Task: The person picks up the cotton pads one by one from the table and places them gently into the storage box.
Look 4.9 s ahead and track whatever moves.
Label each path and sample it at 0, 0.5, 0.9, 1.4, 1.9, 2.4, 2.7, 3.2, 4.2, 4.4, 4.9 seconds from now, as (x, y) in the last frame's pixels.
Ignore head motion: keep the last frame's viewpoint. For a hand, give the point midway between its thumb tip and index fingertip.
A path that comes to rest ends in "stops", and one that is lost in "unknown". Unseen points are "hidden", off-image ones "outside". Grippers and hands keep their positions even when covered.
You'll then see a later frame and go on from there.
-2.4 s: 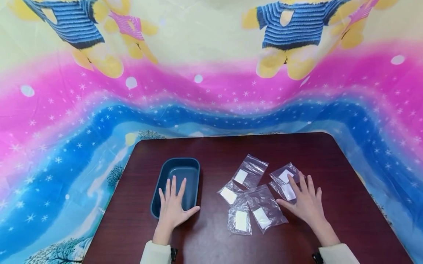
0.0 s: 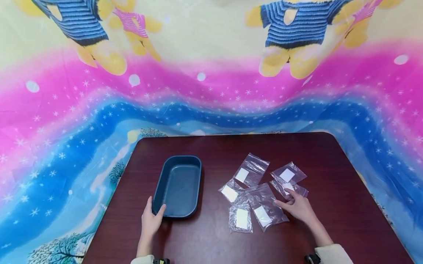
cotton pad in clear plastic bag: (266, 207) (266, 207) (264, 208) (265, 209) (265, 207) (269, 198) (268, 193) (265, 183) (242, 169) (237, 167) (216, 167)
right hand: (284, 197) (277, 204) (273, 210) (274, 210) (277, 212) (279, 203) (278, 199) (273, 189) (250, 172) (244, 171) (225, 171)

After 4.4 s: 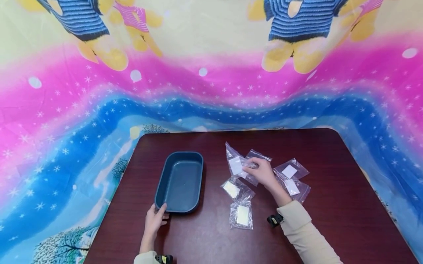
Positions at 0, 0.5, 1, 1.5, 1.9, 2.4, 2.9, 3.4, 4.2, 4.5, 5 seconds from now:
cotton pad in clear plastic bag: (239, 164) (218, 163) (201, 165) (189, 166) (181, 168) (181, 188) stops
right hand: (246, 167) (227, 168) (210, 168) (197, 170) (189, 172) (191, 173) (200, 172) (212, 170) (237, 165) (247, 161) (258, 160)

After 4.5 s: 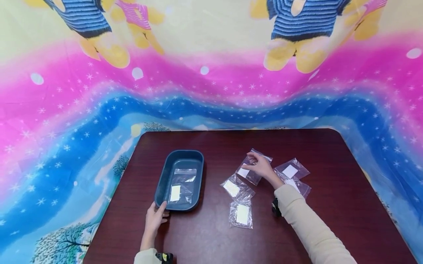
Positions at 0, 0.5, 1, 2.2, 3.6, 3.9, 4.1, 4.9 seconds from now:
cotton pad in clear plastic bag: (254, 166) (254, 166) (252, 166) (249, 168) (240, 157) (233, 155) (228, 154) (204, 156)
right hand: (247, 161) (258, 159) (260, 165) (260, 164) (254, 154) (247, 153) (242, 152) (217, 153)

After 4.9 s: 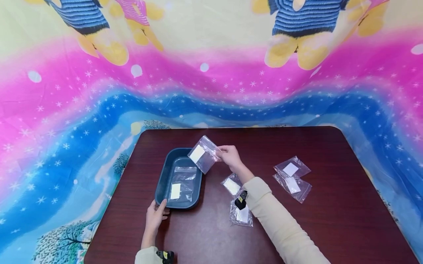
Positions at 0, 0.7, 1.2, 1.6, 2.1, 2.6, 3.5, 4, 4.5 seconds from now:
cotton pad in clear plastic bag: (204, 154) (190, 164) (187, 169) stops
right hand: (217, 151) (201, 162) (195, 169) (198, 165) (204, 163) (211, 165) (228, 174) (234, 176) (235, 177)

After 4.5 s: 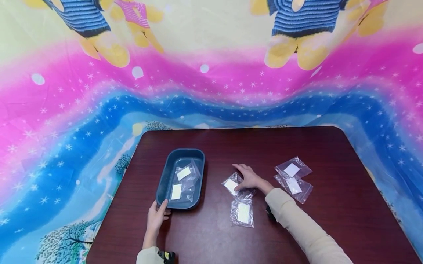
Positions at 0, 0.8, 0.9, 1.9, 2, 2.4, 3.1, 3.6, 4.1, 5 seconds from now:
cotton pad in clear plastic bag: (237, 186) (237, 186) (237, 186) (242, 179) (243, 177) (242, 174) (227, 169) (215, 165) (201, 169) (188, 178)
right hand: (236, 178) (237, 184) (238, 185) (244, 176) (244, 175) (246, 171) (230, 167) (218, 162) (205, 167) (198, 170)

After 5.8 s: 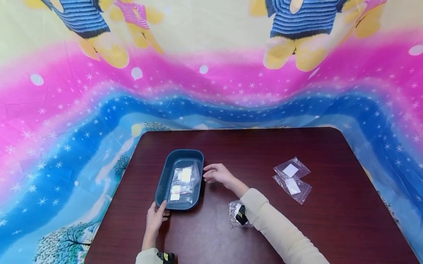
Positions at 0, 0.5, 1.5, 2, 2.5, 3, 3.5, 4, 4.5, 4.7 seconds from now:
cotton pad in clear plastic bag: (239, 215) (239, 215) (239, 215) (239, 215) (241, 214) (240, 215) (241, 210) (241, 201) (237, 183) (235, 178)
right hand: (206, 174) (214, 180) (237, 199) (244, 206) (247, 208) (250, 206) (249, 200) (249, 191) (247, 174) (245, 168)

